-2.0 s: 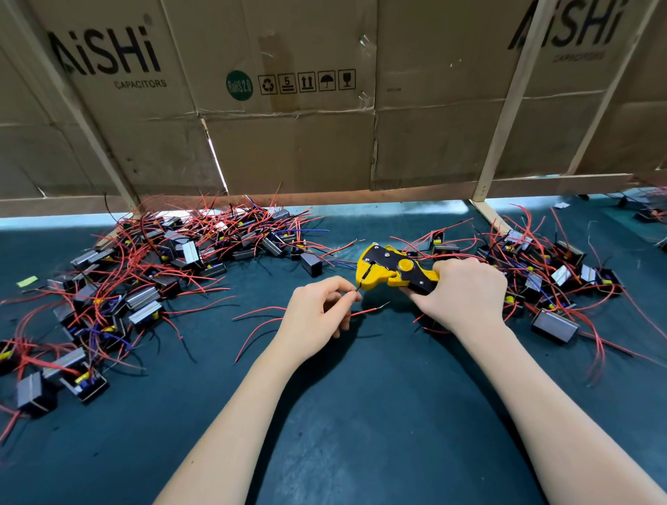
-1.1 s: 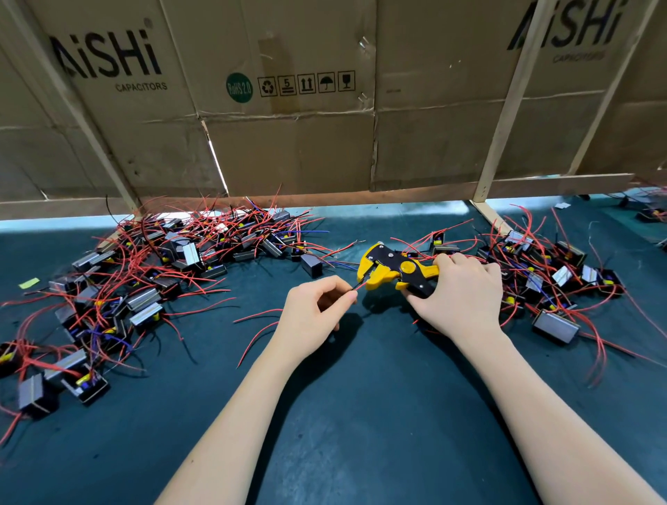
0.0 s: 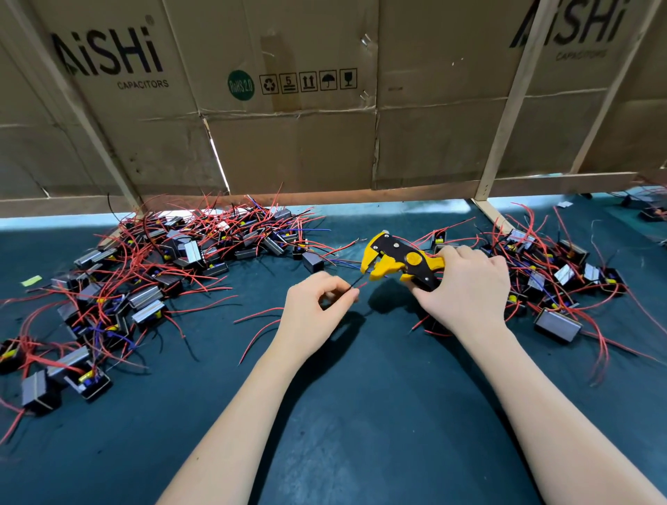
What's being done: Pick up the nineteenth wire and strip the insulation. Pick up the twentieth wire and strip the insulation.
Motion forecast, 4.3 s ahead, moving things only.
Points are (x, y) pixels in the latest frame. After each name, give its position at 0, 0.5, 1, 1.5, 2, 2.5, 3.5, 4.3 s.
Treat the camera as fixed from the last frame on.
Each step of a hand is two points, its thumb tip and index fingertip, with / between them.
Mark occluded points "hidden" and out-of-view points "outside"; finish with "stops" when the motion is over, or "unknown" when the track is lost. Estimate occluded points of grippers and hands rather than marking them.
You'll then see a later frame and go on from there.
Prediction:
yellow and black wire stripper: (402, 260) (432, 236) (382, 286) (415, 264) (427, 240) (413, 249) (411, 252) (407, 251)
black module with red, black and blue wires: (313, 262) (313, 262) (313, 262) (313, 262) (313, 262) (308, 271) (339, 301) (345, 305)
left hand: (353, 292)/(352, 300) (372, 308)/(381, 260) (186, 296)/(173, 279) (217, 278)/(215, 263) (305, 282)/(305, 252) (314, 276)/(310, 262) (331, 306)/(332, 252) (346, 317)/(339, 297)
right hand: (405, 278)/(443, 268) (431, 259)/(466, 255) (380, 310)/(404, 294) (415, 280)/(451, 278) (394, 255)/(396, 273) (391, 261)/(390, 280) (383, 278)/(387, 280) (390, 263)/(384, 289)

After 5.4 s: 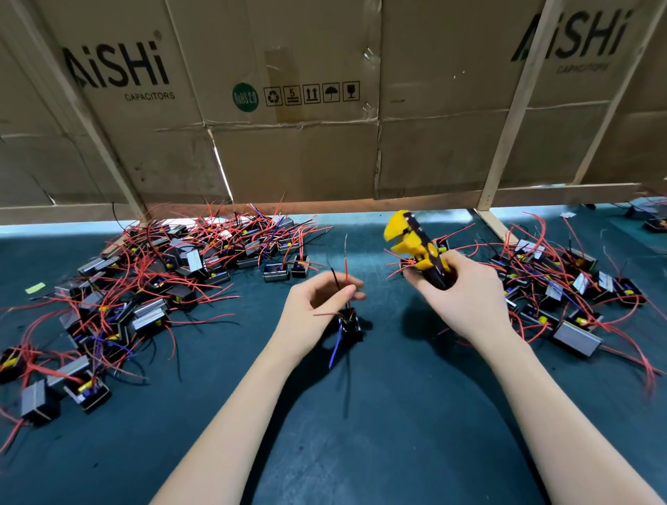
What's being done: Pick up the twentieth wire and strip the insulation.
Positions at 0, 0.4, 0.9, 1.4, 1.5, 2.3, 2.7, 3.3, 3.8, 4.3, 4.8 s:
yellow and black wire stripper: (421, 248) (413, 262) (401, 272) (399, 275) (398, 276) (398, 288) (398, 283) (399, 279) (411, 271) (397, 279) (395, 282)
black module with red, black and blue wires: (349, 326) (320, 343) (317, 346) hidden hidden hidden hidden hidden hidden hidden hidden
left hand: (349, 291)/(355, 287) (349, 287)/(351, 295) (346, 290)/(347, 300) (347, 297)/(346, 306) (348, 298)/(347, 307) (352, 296)/(350, 310) (347, 302)/(350, 314) (347, 290)/(348, 303) (353, 298)/(353, 325) stops
right hand: (408, 271)/(434, 281) (412, 281)/(446, 282) (402, 292)/(439, 289) (399, 293)/(434, 295) (397, 294)/(432, 295) (395, 303)/(436, 307) (398, 299)/(434, 297) (400, 296)/(435, 300) (408, 290)/(442, 293) (399, 299)/(430, 290) (397, 300)/(429, 299)

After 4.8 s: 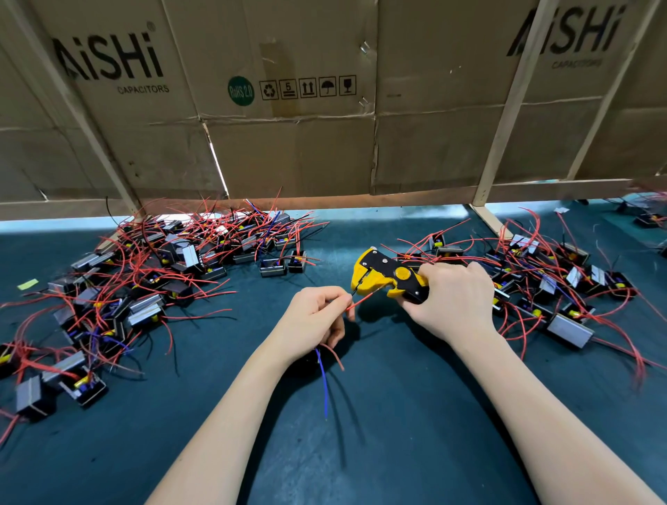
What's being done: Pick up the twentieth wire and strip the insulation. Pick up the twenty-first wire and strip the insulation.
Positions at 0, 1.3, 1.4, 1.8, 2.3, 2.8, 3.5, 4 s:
yellow and black wire stripper: (392, 276) (459, 224) (451, 232) (406, 258) (445, 234) (394, 264) (410, 255) (404, 257)
black module with red, black and blue wires: (272, 267) (272, 267) (272, 267) (281, 274) (275, 284) (269, 290) (279, 283) (278, 274)
left hand: (347, 297)/(348, 321) (264, 281)/(264, 260) (265, 288)/(254, 256) (277, 292)/(281, 267) (275, 292)/(277, 274) (283, 284)/(284, 299) (265, 252)/(269, 257) (278, 252)/(277, 241)
right hand: (393, 294)/(426, 293) (428, 239)/(439, 259) (415, 249)/(410, 272) (383, 271)/(394, 290) (417, 241)/(405, 263) (376, 281)/(357, 291) (381, 278)/(394, 292) (378, 281)/(392, 292)

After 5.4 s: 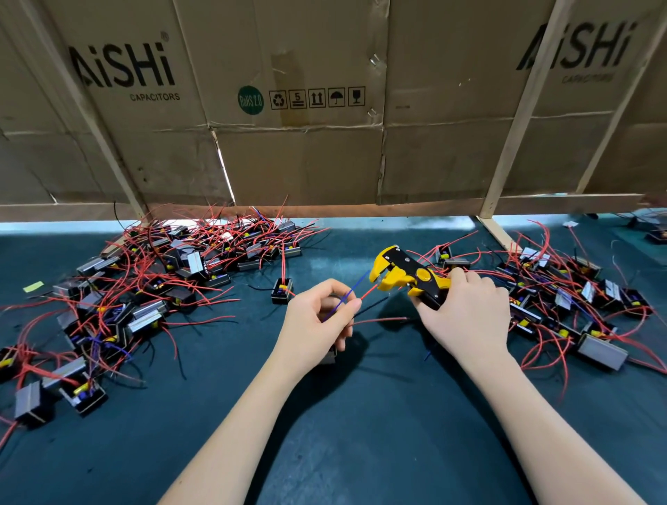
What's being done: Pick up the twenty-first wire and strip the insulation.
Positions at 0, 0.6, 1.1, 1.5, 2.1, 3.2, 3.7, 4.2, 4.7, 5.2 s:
yellow and black wire stripper: (412, 276) (409, 279) (408, 283) (406, 286) (419, 278) (408, 282) (426, 271) (453, 247) (414, 283) (447, 262)
black module with red, black and blue wires: (328, 355) (328, 358) (328, 358) (326, 359) (326, 356) (325, 354) (329, 354) (450, 310) hidden hidden
left hand: (353, 301)/(351, 310) (352, 305)/(350, 314) (355, 308)/(352, 315) (355, 309)/(350, 318) (355, 302)/(352, 320) (347, 299)/(340, 316) (355, 316)/(353, 320) (290, 264)/(284, 237) (291, 298)/(278, 273) (288, 303)/(280, 272)
right hand: (413, 292)/(454, 290) (421, 304)/(453, 290) (416, 301)/(447, 300) (412, 303)/(444, 303) (427, 298)/(463, 289) (409, 297)/(447, 305) (428, 289)/(459, 284) (439, 271)/(465, 276) (416, 301)/(436, 293) (449, 285)/(481, 283)

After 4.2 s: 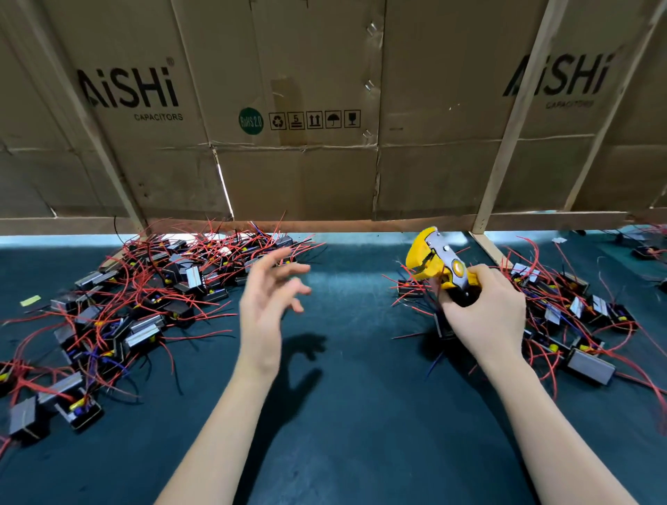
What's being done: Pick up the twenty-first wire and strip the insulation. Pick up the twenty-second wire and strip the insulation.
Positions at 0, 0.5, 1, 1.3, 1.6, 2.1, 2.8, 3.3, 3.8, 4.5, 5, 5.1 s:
yellow and black wire stripper: (445, 263) (408, 298) (440, 277) (453, 255) (426, 275) (442, 273) (399, 288) (421, 271) (441, 265) (428, 273) (427, 279) (426, 282)
black module with red and black wires: (276, 306) (273, 306) (276, 304) (273, 306) (271, 308) (293, 314) (306, 320) (302, 318) (315, 323) (333, 330) (332, 344) (333, 351)
left hand: (287, 280)/(282, 253) (288, 313)/(276, 288) (285, 318)/(277, 287) (290, 312)/(273, 278) (270, 311)/(261, 288) (295, 316)/(299, 303) (316, 313)/(318, 314) (316, 307)/(317, 312) (334, 321)/(322, 308) (320, 306)/(304, 332) (334, 316)/(331, 301) (339, 315)/(341, 312)
right hand: (432, 287)/(456, 292) (410, 316)/(430, 308) (442, 300)/(472, 298) (423, 274)/(441, 294) (409, 288)/(411, 316) (417, 280)/(422, 302) (379, 311)/(376, 328) (404, 287)/(433, 301) (434, 286)/(469, 289) (427, 294)/(460, 293) (430, 303)/(467, 299) (433, 307)/(470, 300)

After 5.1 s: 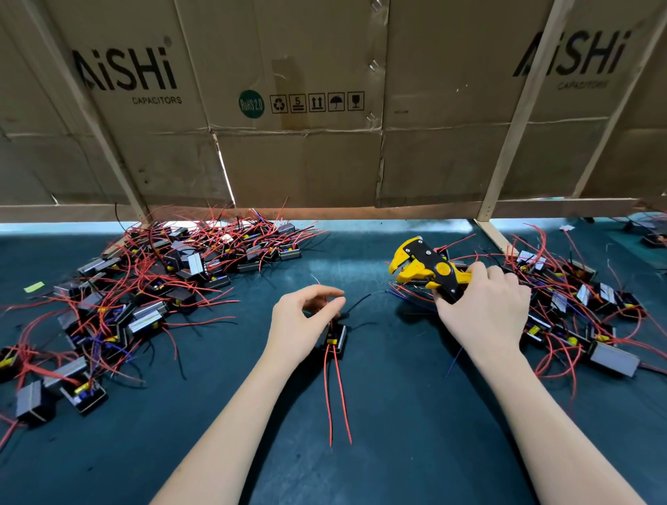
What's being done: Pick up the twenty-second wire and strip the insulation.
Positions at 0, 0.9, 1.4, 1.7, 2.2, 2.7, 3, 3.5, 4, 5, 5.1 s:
yellow and black wire stripper: (430, 269) (399, 282) (395, 288) (395, 293) (416, 279) (409, 279) (395, 285) (393, 290) (398, 287) (379, 314) (379, 310)
black module with red and black wires: (336, 337) (331, 353) (330, 357) (331, 357) (333, 353) (333, 351) (330, 358) (329, 361) (330, 360) hidden hidden
left hand: (341, 301)/(344, 298) (355, 316)/(338, 335) (354, 321)/(336, 340) (354, 324)/(336, 342) (342, 311)/(329, 272) (348, 303)/(355, 311) (349, 311)/(361, 317) (350, 313)/(361, 323) (357, 310)/(360, 321) (186, 305)/(181, 292) (194, 313)/(180, 299)
right hand: (436, 294)/(474, 287) (407, 302)/(446, 288) (399, 309)/(436, 301) (397, 305)/(432, 307) (422, 301)/(459, 288) (413, 300)/(450, 290) (402, 309)/(436, 295) (402, 310)/(431, 307) (403, 306)/(437, 293) (378, 328)/(407, 313) (382, 323)/(408, 310)

